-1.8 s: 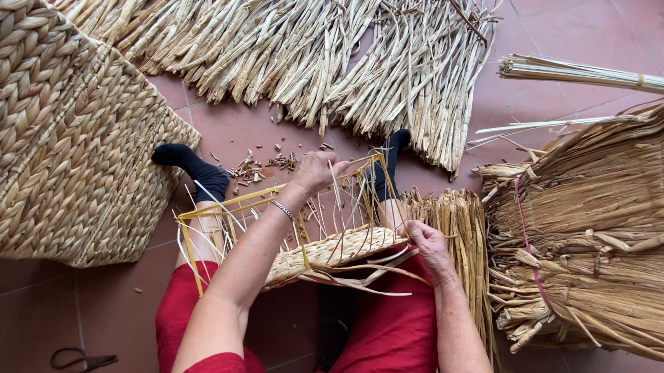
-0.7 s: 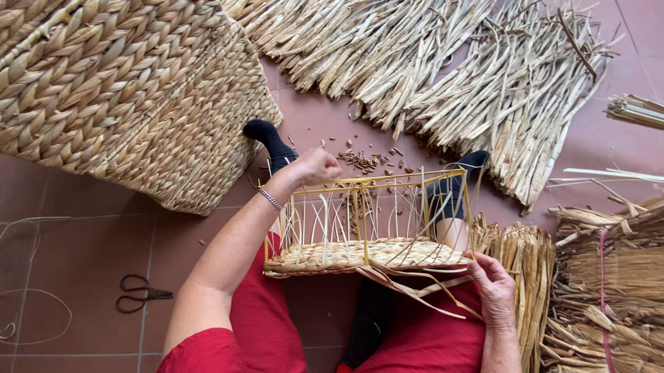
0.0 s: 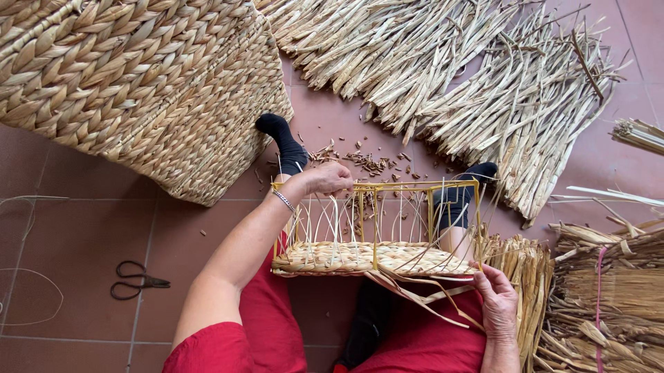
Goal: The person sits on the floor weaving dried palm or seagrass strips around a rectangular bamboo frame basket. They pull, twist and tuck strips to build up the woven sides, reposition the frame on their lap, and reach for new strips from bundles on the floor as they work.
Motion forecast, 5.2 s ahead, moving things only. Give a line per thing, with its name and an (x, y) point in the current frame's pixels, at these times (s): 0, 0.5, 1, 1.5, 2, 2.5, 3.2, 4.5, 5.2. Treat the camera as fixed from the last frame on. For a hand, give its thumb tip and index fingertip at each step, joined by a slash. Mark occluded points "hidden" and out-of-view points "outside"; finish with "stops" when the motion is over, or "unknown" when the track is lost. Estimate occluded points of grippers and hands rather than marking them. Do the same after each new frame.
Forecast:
rectangular yellow-framed woven basket: (377, 231) (377, 233) (384, 233) (395, 231) (396, 232) (393, 230) (362, 216) (353, 211) (357, 213)
dried seagrass weaving strips: (420, 294) (420, 294) (420, 294) (420, 294) (420, 294) (420, 294) (420, 294) (404, 282) (378, 280)
left hand: (356, 187)/(353, 192) (345, 180)/(338, 184) (255, 138)/(255, 141) (295, 194)/(303, 200) (292, 210)/(290, 199) (292, 241)/(289, 230) (264, 236)/(266, 221) (327, 266)/(336, 255) (337, 263)/(345, 257)
right hand: (478, 271)/(478, 261) (480, 273)/(480, 263) (483, 271)/(483, 261) (498, 267)/(496, 258) (498, 270)/(497, 262) (495, 267)/(495, 261) (452, 277)/(452, 270) (475, 319)/(477, 310) (385, 267)/(392, 267)

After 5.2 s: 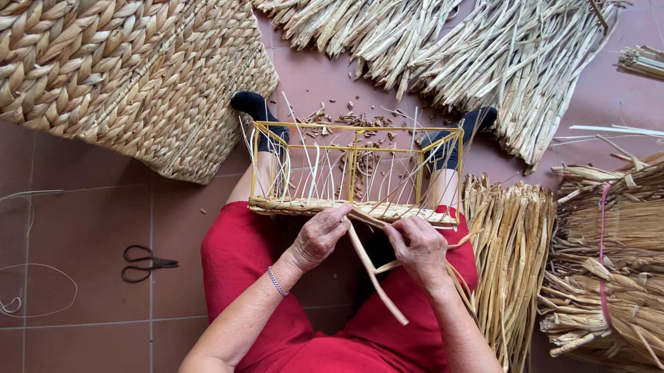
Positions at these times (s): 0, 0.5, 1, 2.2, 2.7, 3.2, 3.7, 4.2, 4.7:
dried seagrass weaving strips: (379, 238) (394, 239) (403, 227) (422, 239) (413, 244) (427, 256) (429, 268) (438, 245) (426, 221)
left hand: (339, 228)/(346, 221) (352, 217)/(361, 211) (353, 216)/(369, 205) (361, 225)/(358, 220) (366, 199)/(361, 193) (363, 203)/(371, 195) (376, 215)/(383, 207) (375, 225)/(389, 212) (371, 202)/(369, 196)
right hand: (387, 228)/(394, 226) (384, 235)/(389, 223) (397, 224)/(399, 211) (379, 209)/(396, 212) (392, 225)/(405, 230) (383, 255)/(385, 251) (388, 251)/(388, 238) (389, 217)/(391, 209) (411, 215)/(402, 211)

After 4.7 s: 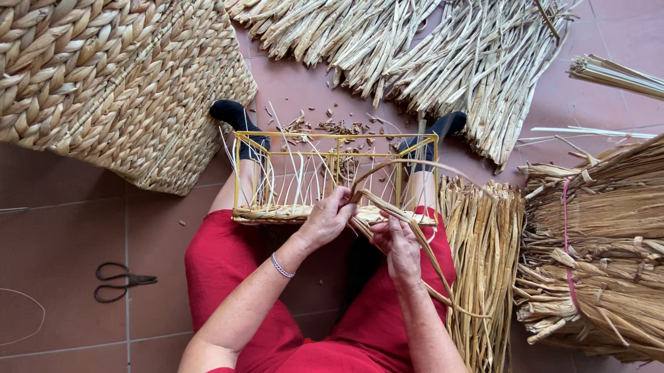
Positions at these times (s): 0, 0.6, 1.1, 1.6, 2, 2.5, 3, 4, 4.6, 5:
dried seagrass weaving strips: (407, 220) (413, 228) (401, 230) (400, 223) (399, 232) (400, 240) (407, 251) (423, 212) (433, 221) (430, 232)
left hand: (353, 206)/(351, 201) (367, 228)/(364, 220) (357, 209)/(358, 205) (355, 225)/(355, 220) (362, 210)/(356, 205) (361, 206)/(359, 178) (367, 212)/(377, 205) (367, 213)/(370, 205) (379, 224)/(383, 215) (370, 211)/(367, 210)
right hand: (392, 217)/(383, 214) (374, 234)/(390, 199) (480, 233)/(498, 229) (370, 215)/(384, 211) (377, 224)/(387, 226) (389, 246)/(393, 246) (387, 244)/(382, 238) (378, 232)/(375, 223) (385, 213)/(390, 205) (384, 219)/(388, 217)

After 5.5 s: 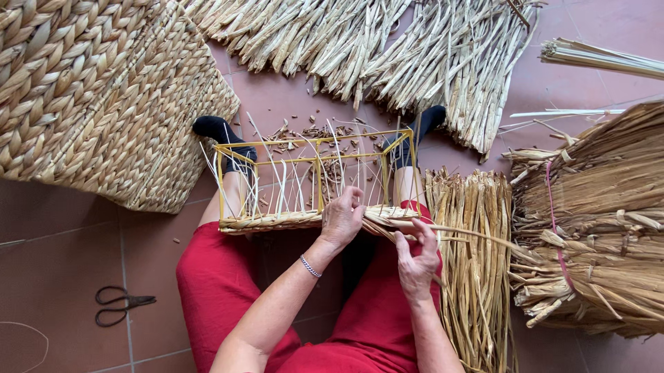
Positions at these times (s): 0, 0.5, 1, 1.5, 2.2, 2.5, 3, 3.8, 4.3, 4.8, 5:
rectangular yellow-framed woven basket: (317, 184) (315, 184) (315, 184) (315, 184) (313, 181) (312, 181) (309, 181) (309, 184) (297, 183) stops
dried seagrass weaving strips: (425, 230) (418, 235) (417, 246) (432, 225) (422, 212) (423, 218) (421, 211) (422, 236) (424, 229) (405, 226) (403, 225)
left hand: (362, 206)/(359, 196) (364, 214)/(370, 206) (363, 222)/(380, 211) (386, 234)/(378, 219) (367, 219)/(363, 213) (356, 208)/(354, 206) (368, 224)/(371, 217) (364, 203)/(360, 202) (356, 200)/(351, 200) stops
right hand: (400, 234)/(413, 223) (391, 234)/(383, 230) (378, 236)/(384, 226) (392, 221)/(398, 212) (428, 214)/(415, 202) (474, 226)/(470, 217) (383, 216)/(388, 208) (382, 220)/(391, 220) (454, 241)/(477, 227) (382, 243)/(379, 235) (384, 231)/(383, 225)

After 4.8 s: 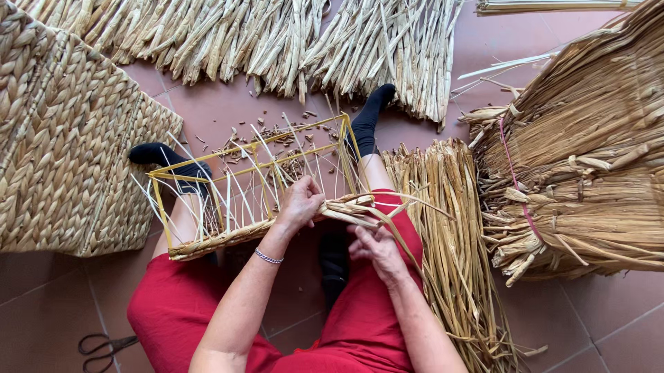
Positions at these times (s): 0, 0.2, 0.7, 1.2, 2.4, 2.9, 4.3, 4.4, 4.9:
rectangular yellow-framed woven basket: (261, 189) (261, 187) (269, 187) (270, 185) (268, 184) (266, 182) (266, 184) (260, 184) (247, 188)
dried seagrass weaving strips: (379, 209) (377, 209) (379, 206) (394, 199) (368, 194) (382, 177) (396, 201) (384, 203) (383, 218)
left hand: (321, 196)/(317, 195) (325, 194)/(320, 193) (334, 193)/(327, 188) (332, 196)/(325, 188) (340, 189)/(335, 183) (347, 197)/(350, 185) (340, 179)/(335, 166) (338, 180)/(333, 165) (329, 189)/(324, 173)
right hand: (358, 231)/(356, 223) (360, 218)/(358, 212) (342, 215)/(343, 209) (364, 194)/(368, 193) (358, 193)/(351, 187) (364, 193)/(366, 184) (378, 196)/(380, 205) (403, 205)/(400, 212) (404, 207)/(403, 208)

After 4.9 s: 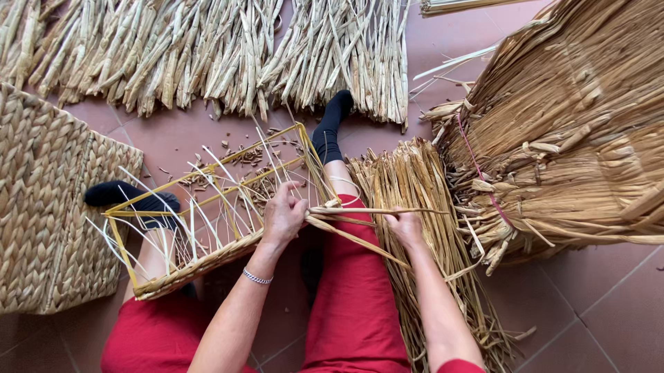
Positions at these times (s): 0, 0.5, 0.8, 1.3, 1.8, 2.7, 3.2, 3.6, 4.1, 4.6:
rectangular yellow-framed woven basket: (220, 212) (222, 215) (233, 209) (233, 204) (235, 205) (235, 205) (234, 205) (237, 205) (235, 205) (231, 206)
dried seagrass weaving strips: (363, 223) (359, 218) (374, 215) (380, 206) (385, 199) (376, 203) (379, 214) (380, 185) (377, 182) (375, 174)
left hand: (304, 202)/(298, 186) (308, 203)/(300, 188) (316, 199)/(312, 191) (318, 210)/(315, 207) (321, 211)/(319, 210) (322, 198)/(327, 191) (328, 216)/(334, 193) (350, 210)/(334, 202) (329, 193)/(330, 186) (334, 201)/(330, 196)
right hand: (382, 209)/(382, 210) (376, 171)/(381, 175) (511, 104)/(517, 101) (339, 202)/(349, 199) (325, 205)/(339, 201) (354, 213)/(350, 202) (336, 207)/(335, 200) (345, 190)/(351, 183) (381, 168)/(382, 168) (346, 187)/(364, 158)

